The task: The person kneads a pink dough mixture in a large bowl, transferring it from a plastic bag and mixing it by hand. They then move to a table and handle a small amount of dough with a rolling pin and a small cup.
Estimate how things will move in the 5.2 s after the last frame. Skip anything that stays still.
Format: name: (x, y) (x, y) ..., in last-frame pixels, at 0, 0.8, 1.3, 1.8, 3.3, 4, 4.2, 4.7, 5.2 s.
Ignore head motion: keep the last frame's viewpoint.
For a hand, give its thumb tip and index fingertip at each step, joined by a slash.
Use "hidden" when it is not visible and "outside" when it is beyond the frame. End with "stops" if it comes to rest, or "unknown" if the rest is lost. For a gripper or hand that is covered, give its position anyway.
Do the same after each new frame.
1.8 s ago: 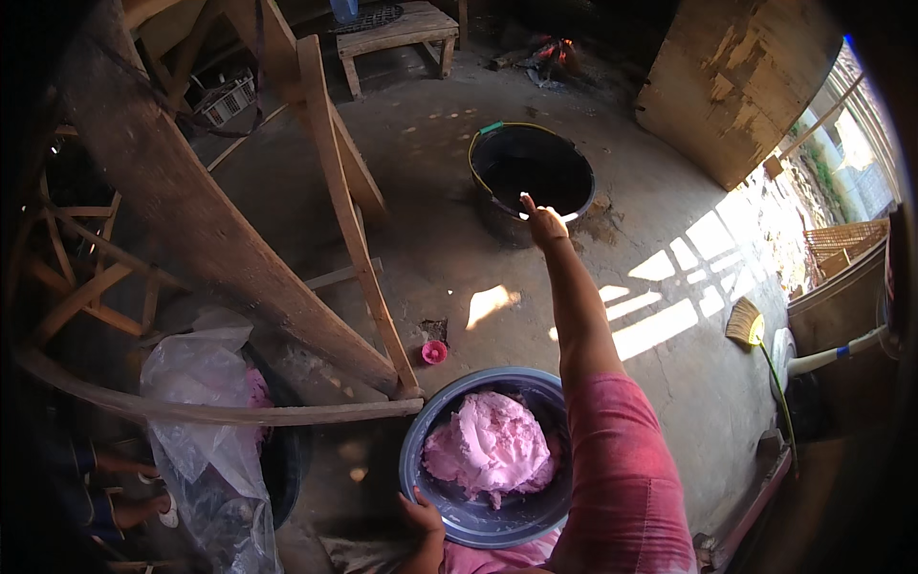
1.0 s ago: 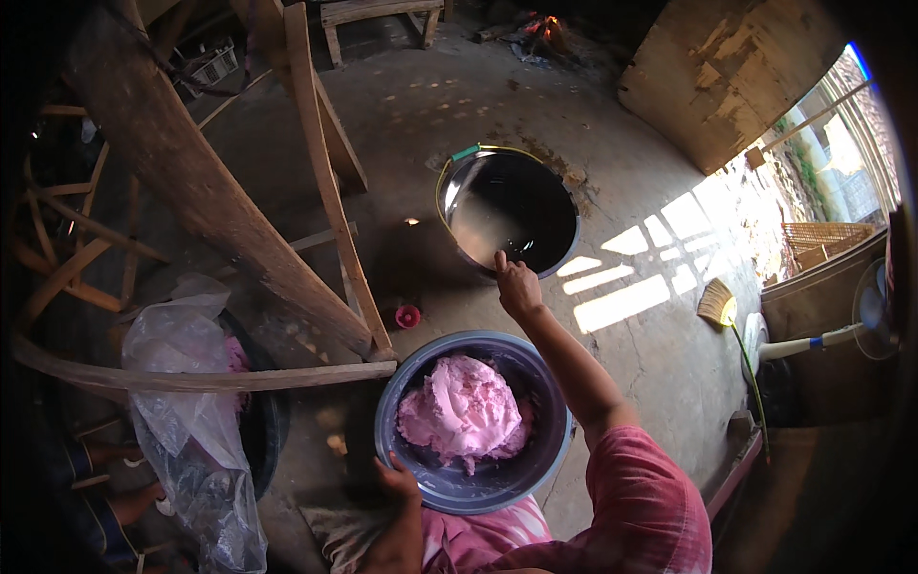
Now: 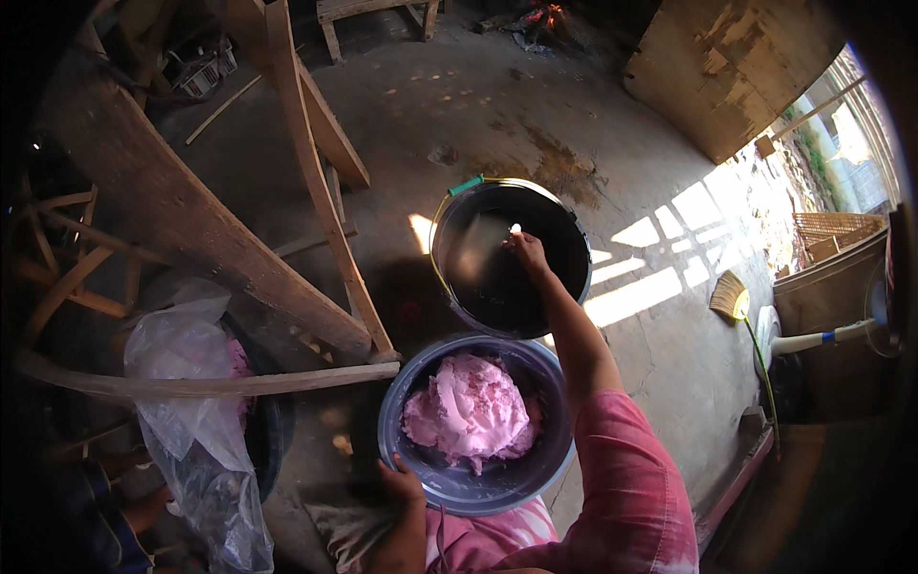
pink dough: (470, 410) (473, 407) (474, 406) (472, 408) (469, 405) (468, 419) (471, 432) (469, 416) (481, 423)
left hand: (396, 454)/(378, 456) (491, 431)/(472, 388) (488, 429)/(471, 384) (466, 416)/(450, 356) (464, 414)/(459, 389) (437, 366)/(427, 365) (463, 458)/(450, 428) (455, 408)/(454, 406) (518, 382)/(509, 368)
right hand: (505, 236)/(502, 247) (485, 284)/(492, 292) (476, 341)/(466, 348) (480, 421)/(496, 370) (483, 413)/(481, 403) (469, 359)/(467, 352) (475, 466)/(486, 434) (484, 418)/(480, 395) (507, 440)/(537, 435)

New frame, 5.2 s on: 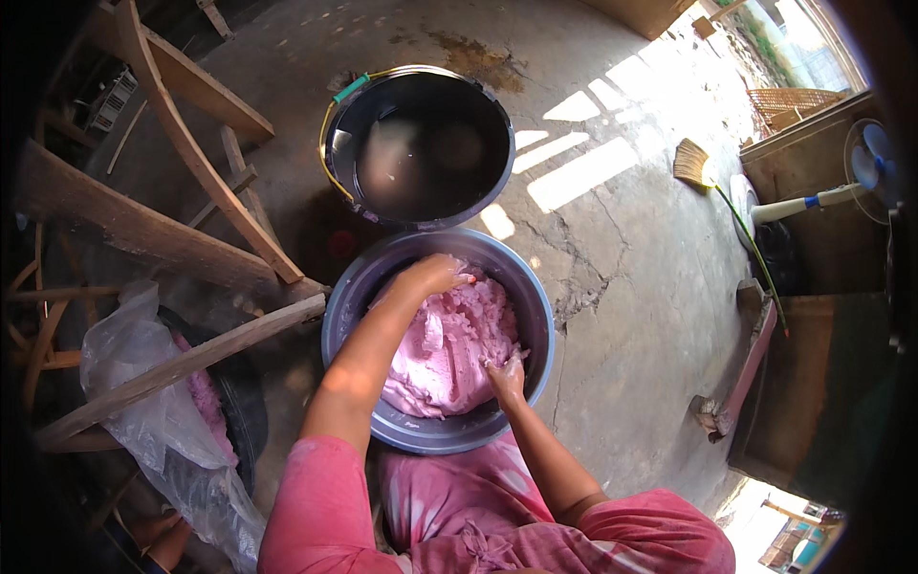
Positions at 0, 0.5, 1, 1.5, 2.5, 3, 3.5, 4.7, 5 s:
pink dough: (449, 344) (434, 340) (426, 342) (427, 335) (437, 365) (434, 337) (441, 335) (435, 333) (426, 341)
left hand: (471, 287)/(459, 275) (482, 279)/(453, 275) (423, 398)/(407, 369) (426, 352)/(411, 324) (450, 424)/(412, 384) (418, 336)/(413, 332) (412, 264)/(396, 264) (412, 329)/(414, 329) (386, 366)/(368, 372)
right hand: (480, 357)/(513, 344) (463, 332)/(479, 307) (436, 385)/(434, 354) (432, 340)/(427, 318) (465, 417)/(453, 371) (448, 324)/(427, 296) (476, 260)/(483, 262) (441, 341)/(440, 318) (402, 296)/(401, 275)

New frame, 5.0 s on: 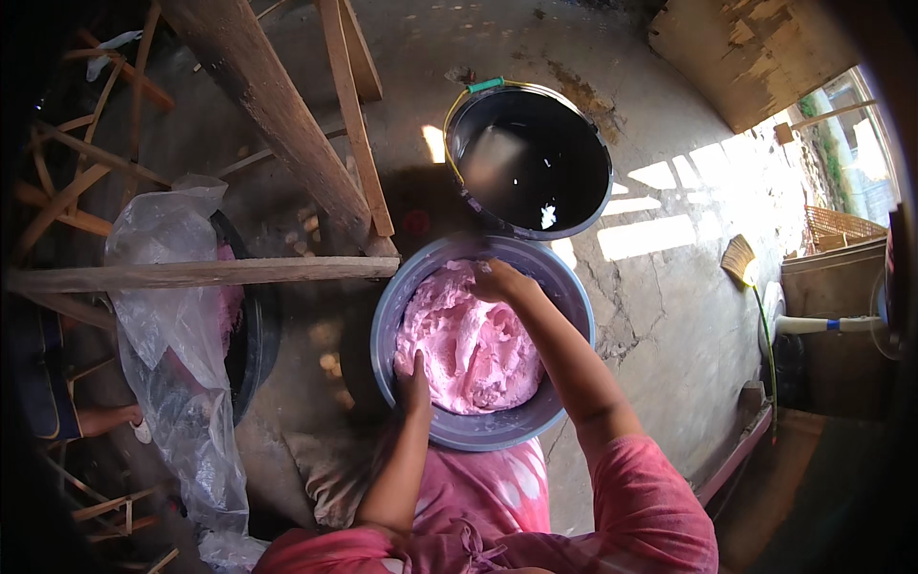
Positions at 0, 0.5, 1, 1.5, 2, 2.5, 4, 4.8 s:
left hand: (422, 349)/(397, 350) (406, 304)/(405, 317) (472, 384)/(472, 369) (464, 347)/(461, 327) (475, 261)/(463, 260) (458, 400)/(452, 375) (492, 317)/(481, 317) (439, 332)/(439, 328)
right hand: (462, 289)/(465, 270) (433, 301)/(444, 273) (498, 384)/(491, 355) (482, 345)/(480, 321) (507, 259)/(507, 262) (476, 400)/(478, 373) (496, 386)/(512, 354) (453, 336)/(471, 315)

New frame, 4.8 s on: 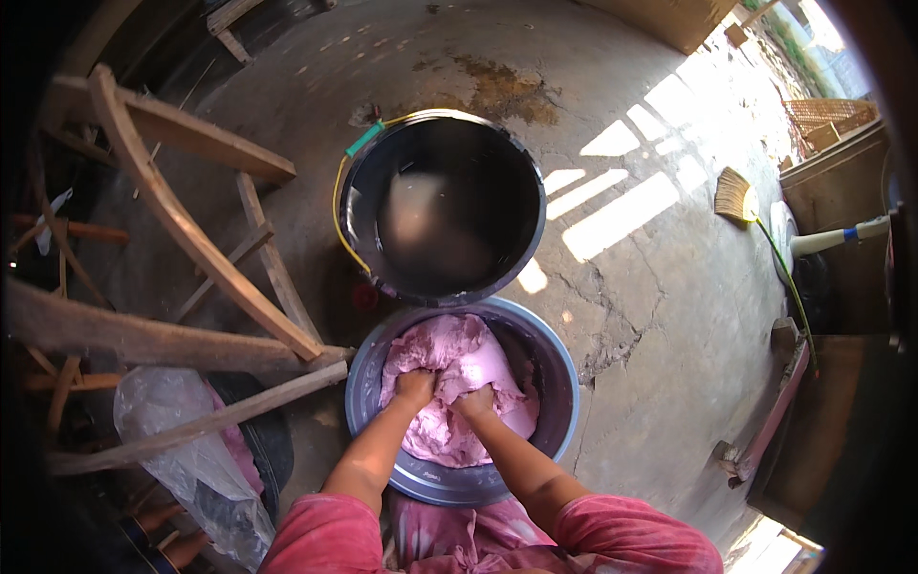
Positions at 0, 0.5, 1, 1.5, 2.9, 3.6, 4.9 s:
left hand: (431, 385)/(431, 380) (434, 394)/(428, 391) (439, 405)/(435, 360) (509, 338)/(502, 318) (447, 360)/(444, 360) (498, 326)/(491, 307) (435, 351)/(421, 323)
right hand: (443, 389)/(455, 363) (443, 393)/(457, 370) (453, 412)/(480, 387) (518, 389)/(514, 401) (451, 364)/(468, 340) (540, 356)/(528, 348) (495, 354)/(510, 342)

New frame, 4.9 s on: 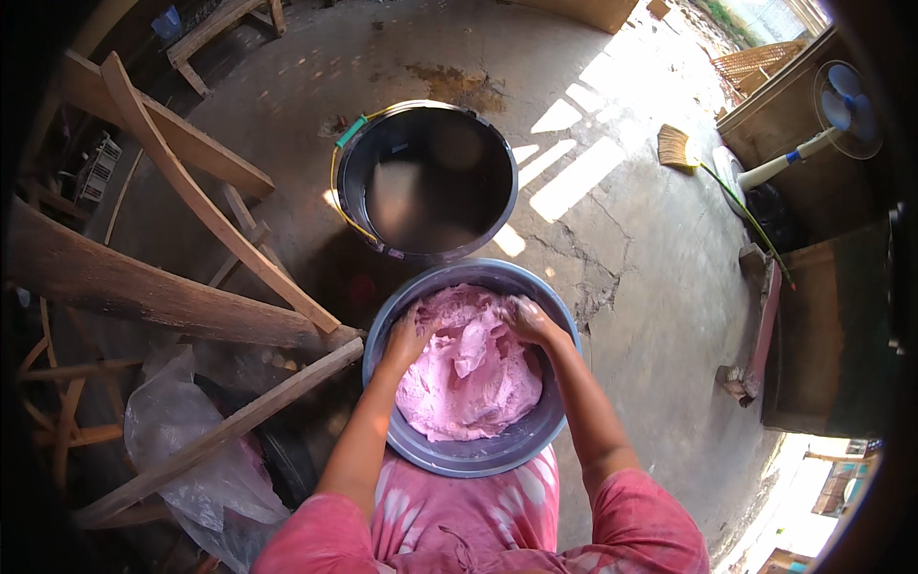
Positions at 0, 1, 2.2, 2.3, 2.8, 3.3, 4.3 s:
left hand: (438, 324)/(418, 304) (453, 400)/(449, 387) (500, 329)/(480, 329) (479, 363)/(468, 357) (442, 372)/(445, 365) (425, 369)/(386, 348) (461, 417)/(458, 397)
right hand: (493, 316)/(504, 305) (486, 405)/(478, 379) (513, 346)/(511, 351) (497, 389)/(505, 367) (458, 382)/(463, 374) (476, 356)/(480, 338) (476, 430)/(485, 396)

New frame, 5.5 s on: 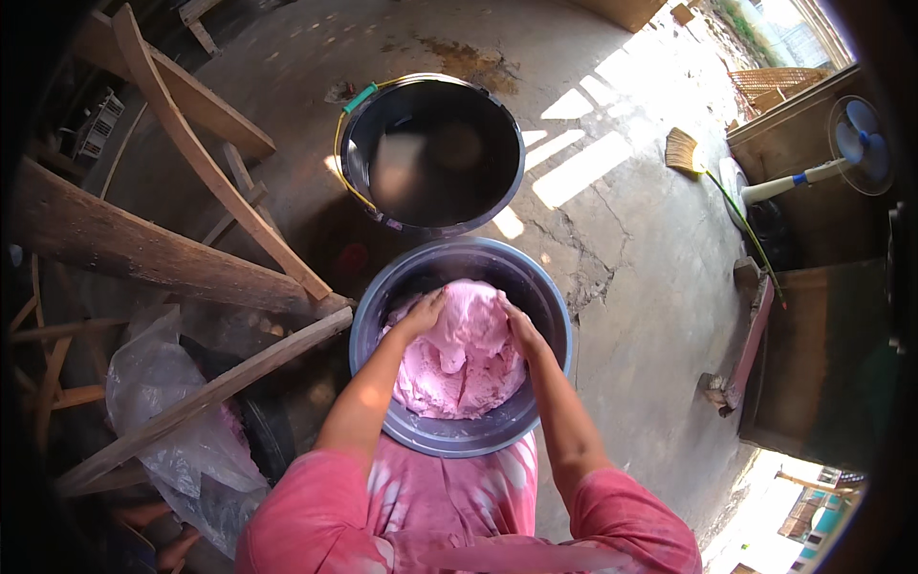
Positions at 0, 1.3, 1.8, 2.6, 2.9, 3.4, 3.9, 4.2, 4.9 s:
pink dough: (458, 352) (452, 340) (453, 352) (461, 342) (457, 342) (448, 359) (451, 334) (450, 338) (456, 350)
left hand: (448, 291)/(447, 289) (415, 281)/(411, 287) (453, 409)/(443, 383) (468, 293)/(458, 269) (486, 266)/(475, 253) (428, 417)/(419, 374) (447, 327)/(447, 315) (413, 351)/(384, 343) (458, 407)/(442, 374)
right hand: (499, 300)/(489, 301) (452, 265)/(460, 261) (468, 412)/(475, 382) (513, 347)/(533, 342) (522, 302)/(515, 300) (446, 425)/(460, 394) (459, 341)/(460, 324) (458, 306)/(457, 284) (477, 401)/(469, 360)

